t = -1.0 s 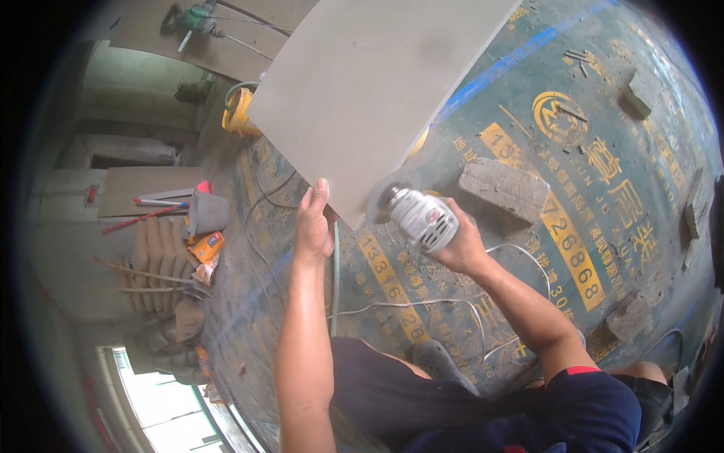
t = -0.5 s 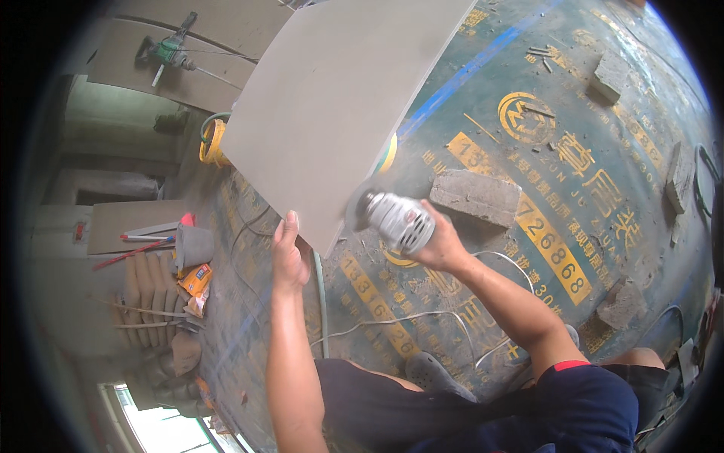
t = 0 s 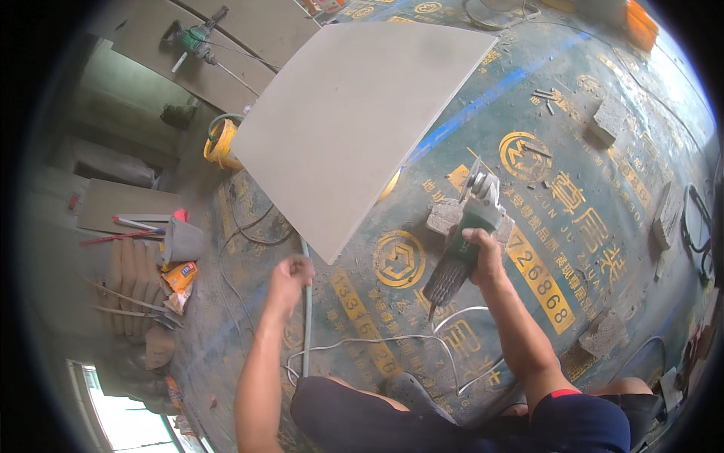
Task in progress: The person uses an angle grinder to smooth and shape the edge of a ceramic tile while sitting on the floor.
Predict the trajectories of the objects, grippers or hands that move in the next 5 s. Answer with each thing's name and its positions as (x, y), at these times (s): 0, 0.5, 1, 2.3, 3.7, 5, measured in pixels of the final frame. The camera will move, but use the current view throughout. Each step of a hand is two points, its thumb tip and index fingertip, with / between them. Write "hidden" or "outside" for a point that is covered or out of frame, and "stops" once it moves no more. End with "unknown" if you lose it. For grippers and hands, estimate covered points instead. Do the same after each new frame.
green and grey angle grinder: (466, 240) (409, 289) (370, 320) (299, 321) (258, 305) hidden
left hand: (308, 266)/(313, 259) (384, 354)/(373, 332) (378, 381)/(352, 346) (308, 328)/(296, 330) (339, 391)/(346, 369) (288, 215)/(293, 232)
right hand: (469, 233)/(457, 225) (400, 279)/(391, 278) (359, 315)/(356, 316) (437, 323)/(446, 311) (621, 369)/(622, 363) (394, 61)/(421, 77)

